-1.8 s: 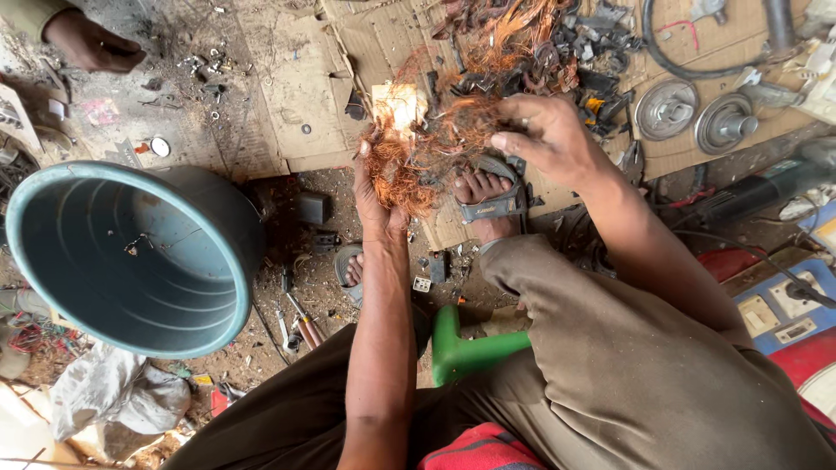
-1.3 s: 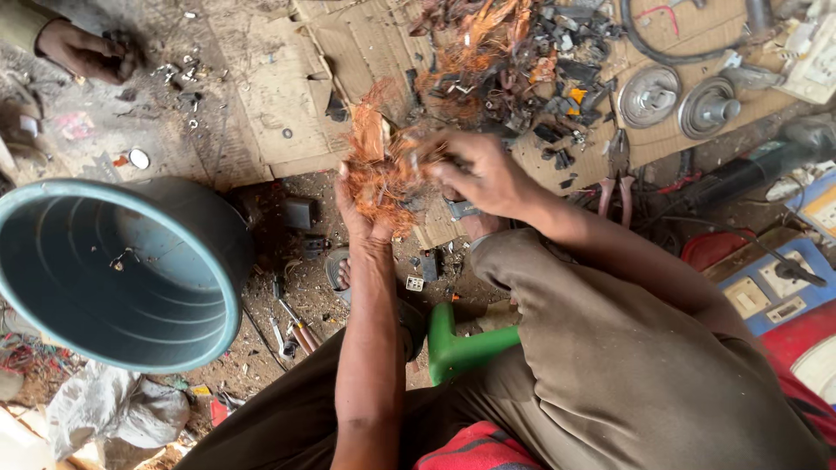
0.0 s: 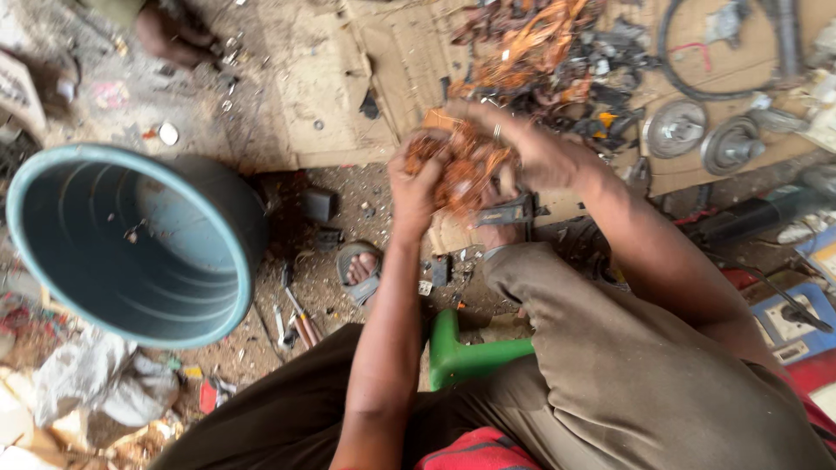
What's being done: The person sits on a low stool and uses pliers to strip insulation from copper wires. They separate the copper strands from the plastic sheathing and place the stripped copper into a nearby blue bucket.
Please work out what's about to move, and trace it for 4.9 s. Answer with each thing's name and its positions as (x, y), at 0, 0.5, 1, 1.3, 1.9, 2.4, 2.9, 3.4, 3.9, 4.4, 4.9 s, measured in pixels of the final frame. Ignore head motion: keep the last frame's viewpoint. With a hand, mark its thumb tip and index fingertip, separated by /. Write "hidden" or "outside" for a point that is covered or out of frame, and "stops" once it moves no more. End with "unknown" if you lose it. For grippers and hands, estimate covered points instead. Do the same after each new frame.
tangled ball of copper wire: (457, 167) (517, 121) (555, 85) (569, 70) (511, 128) (416, 160) (406, 172) (399, 164) (361, 150) (347, 141) (357, 143)
square copper plate: (447, 128) (447, 144) (466, 136) (482, 153) (473, 139) hidden hidden hidden hidden hidden hidden
steel bolt with round head: hidden hidden hidden hidden hidden hidden hidden (536, 80) (607, 64) (643, 83) hidden
long hank of copper strands: (536, 42) (536, 42) (536, 42) (536, 42) (536, 42) (536, 42) (536, 42) (505, 88) (546, 58) (501, 49) (501, 49)
left hand: (443, 156)/(442, 137) (445, 164)/(433, 119) (496, 163)/(443, 113) (457, 158)/(458, 131) (454, 146)/(489, 138) (423, 170)/(427, 150) (391, 172)/(405, 165) (384, 166)/(394, 160) (337, 155)/(354, 144) (324, 147)/(341, 145) (324, 150)/(341, 143)
right hand: (496, 188)/(458, 103) (504, 138)/(511, 94) (547, 102)/(570, 58) (569, 95)/(611, 51) (490, 136)/(510, 102) (444, 228)/(445, 140) (489, 93)/(464, 97) (538, 88)/(542, 72) (607, 66)/(615, 56) (639, 76)/(640, 68) (440, 115)/(419, 52)

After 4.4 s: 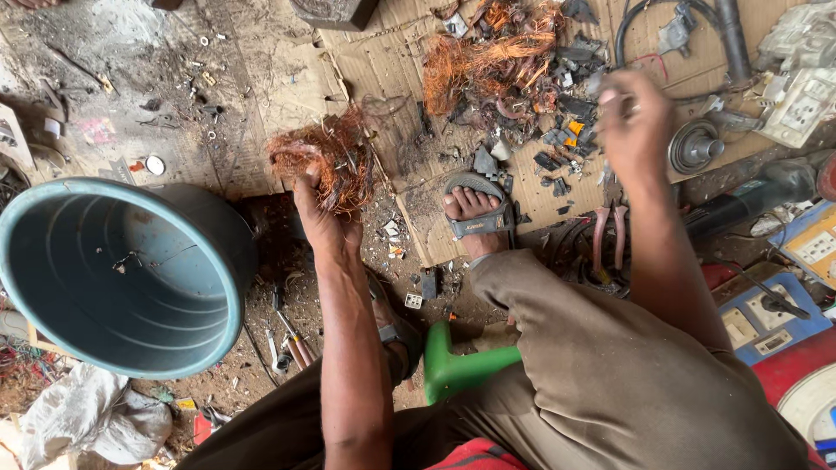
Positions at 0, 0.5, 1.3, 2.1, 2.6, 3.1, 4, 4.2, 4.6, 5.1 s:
tangled ball of copper wire: (327, 163) (338, 163) (372, 173) (385, 179) (385, 180) (371, 174) (348, 203) stops
small dark wired part: hidden hidden hidden hidden (453, 174) (479, 165) (462, 175) (465, 175) (462, 171) (455, 177)
left hand: (303, 169)/(320, 166) (304, 173)/(321, 164) (357, 172)/(361, 157) (383, 185)/(370, 163) (407, 180)/(379, 165) (400, 175)/(323, 173) (469, 188)/(456, 172) (469, 191)/(461, 176) (474, 194)/(463, 179) (458, 185)/(453, 182)
right hand: (605, 93)/(606, 85) (416, 135)/(393, 76) (496, 104)/(478, 111) (427, 215)/(404, 191) (446, 185)/(447, 162) (483, 158)/(474, 159) (474, 172)/(466, 158) (471, 169)/(470, 164) (471, 160)/(466, 154) (475, 165)/(474, 163)

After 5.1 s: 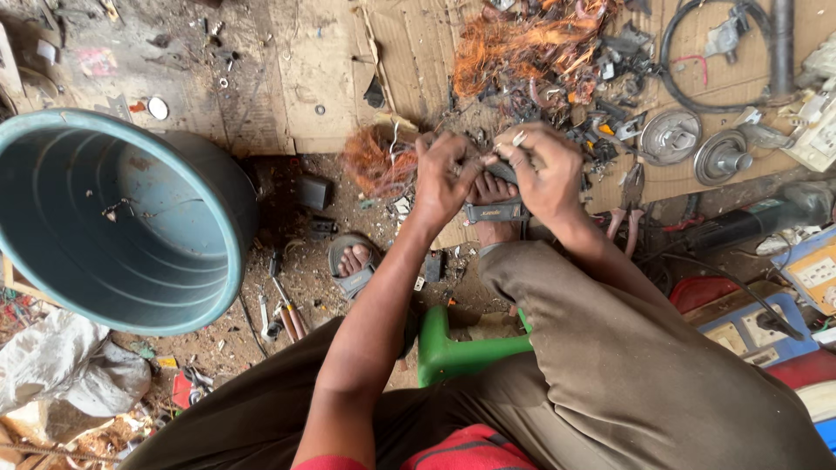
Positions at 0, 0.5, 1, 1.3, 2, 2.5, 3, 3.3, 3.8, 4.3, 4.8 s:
red-handled pliers: (628, 209) (628, 209) (633, 194) (639, 215) (531, 171) (520, 154) (519, 156) (514, 168) (501, 190) (505, 170) (504, 172)
small dark wired part: (483, 154) (477, 148) (450, 149) (459, 153) (457, 155) (456, 147) (460, 154) (453, 154) (445, 159) (438, 138) (446, 145)
left hand: (483, 164)/(479, 160) (471, 157)/(469, 141) (442, 149)/(443, 140) (450, 163)/(453, 145) (449, 149)/(451, 146) (449, 151)/(452, 150) (452, 157)/(455, 158) (445, 156)/(448, 155) (445, 154)/(443, 156) (431, 145)/(434, 144) (446, 144)/(449, 160)
right hand: (507, 143)/(506, 140) (478, 162)/(487, 134) (602, 211)/(638, 199) (618, 220)/(627, 227) (517, 212)/(502, 186) (529, 182)/(528, 161) (524, 176)/(540, 157) (518, 184)/(528, 183) (510, 211)/(524, 212) (507, 190)/(511, 186) (505, 188)/(512, 191)

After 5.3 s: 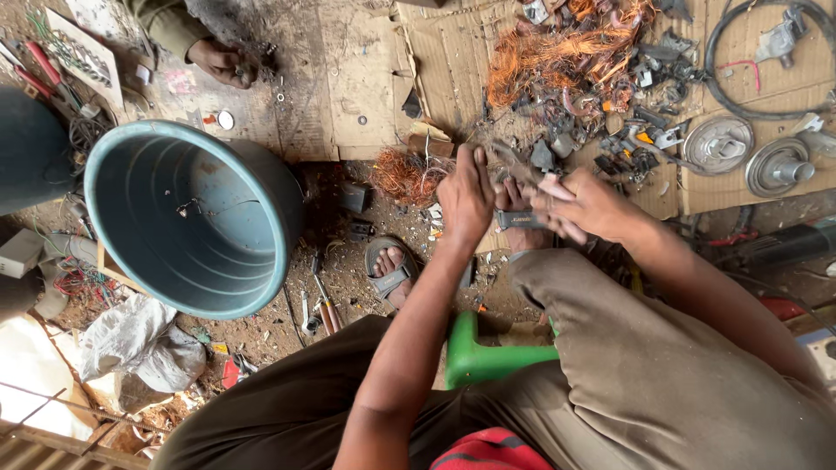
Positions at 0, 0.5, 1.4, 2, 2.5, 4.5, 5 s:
tangled ball of copper wire: (405, 176) (405, 176) (405, 176) (405, 176) (390, 167) hidden hidden
square copper plate: (430, 140) (430, 140) (430, 140) (430, 140) (396, 158) hidden hidden
red-handled pliers: (536, 180) (507, 158) (576, 234) (542, 252) (513, 267) stops
long hank of copper strands: (538, 57) (538, 57) (538, 57) (538, 57) (538, 57) (482, 90) (475, 107)
small dark wired part: (478, 151) (361, 135) hidden hidden hidden hidden hidden
left hand: (479, 153)/(480, 159) (361, 146)/(379, 150) (340, 66)/(326, 57) (403, 158)/(362, 168) (415, 151)/(369, 144) unknown
right hand: (539, 209)/(534, 209) (516, 180)/(534, 178) (629, 222)/(642, 188) (498, 186)/(501, 132) (415, 207)/(410, 140) (538, 82)/(533, 47) (496, 162)/(481, 123)

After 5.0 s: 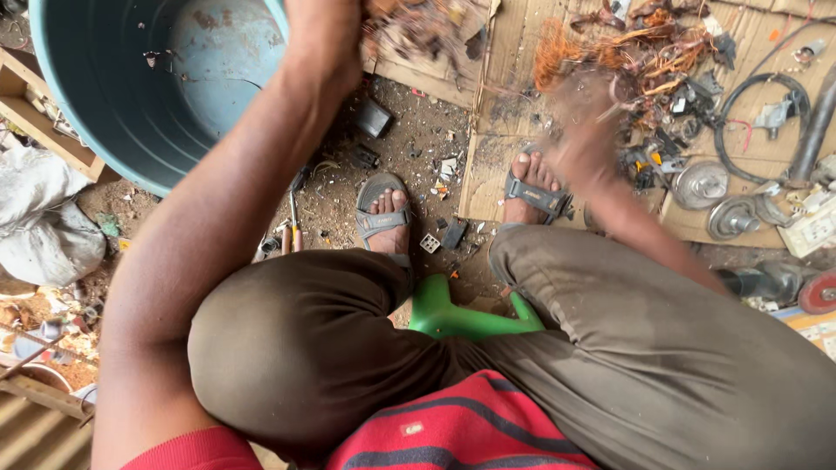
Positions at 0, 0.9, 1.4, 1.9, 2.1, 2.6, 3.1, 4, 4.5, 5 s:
tangled ball of copper wire: hidden (482, 40) (509, 45) (505, 60) (486, 42) (327, 18) (145, 79) (292, 76) stops
square copper plate: hidden outside outside (484, 4) outside outside (106, 29) hidden hidden hidden
long hank of copper strands: (588, 55) (588, 55) (588, 55) (588, 55) (588, 55) (588, 55) (588, 55) (588, 55) (601, 107) (611, 102)
right hand: (538, 141)/(546, 97) (573, 114)/(576, 107) (534, 49)/(532, 47) (611, 30)/(620, 1) (560, 97)/(572, 46) (646, 76)/(649, 66) (629, 108)/(628, 103) (683, 119)/(691, 107) (626, 101)/(632, 75) (660, 111)/(659, 104)

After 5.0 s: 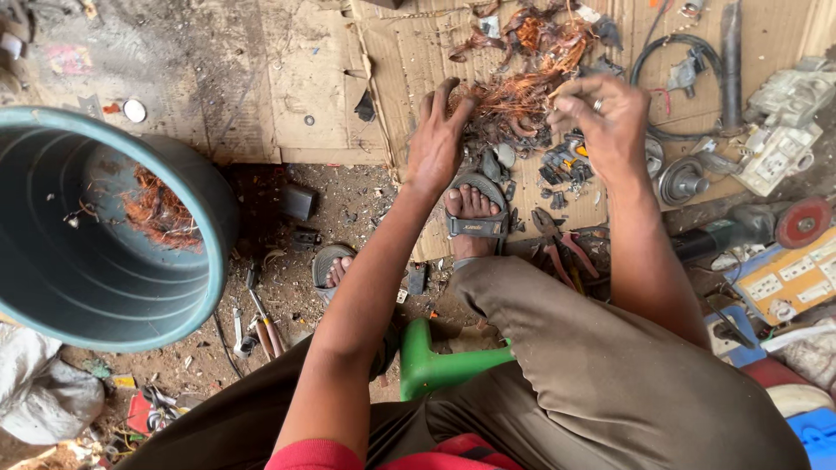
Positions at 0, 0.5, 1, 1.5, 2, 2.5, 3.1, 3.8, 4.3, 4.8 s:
short scrap of sheathed wire: (554, 102) (535, 133) (528, 144) (511, 143) (510, 145) (500, 141) (500, 140) (512, 139) (514, 140) (522, 142)
left hand: (433, 136)/(474, 98) (528, 140)/(533, 115) (513, 143)/(520, 131) (497, 141)/(505, 130) (485, 153)/(498, 138) (494, 144)/(502, 134) (495, 140)/(503, 137) (492, 143)/(511, 128) (505, 143)/(516, 132) (499, 146)/(499, 119)
right hand: (560, 96)/(557, 89) (548, 136)/(544, 124) (534, 152)/(533, 141) (520, 143)/(525, 136) (516, 145)/(517, 145) (507, 151)/(514, 154) (512, 144)/(517, 154) (524, 142)/(529, 147) (520, 145)/(527, 155) (525, 149)/(522, 146)

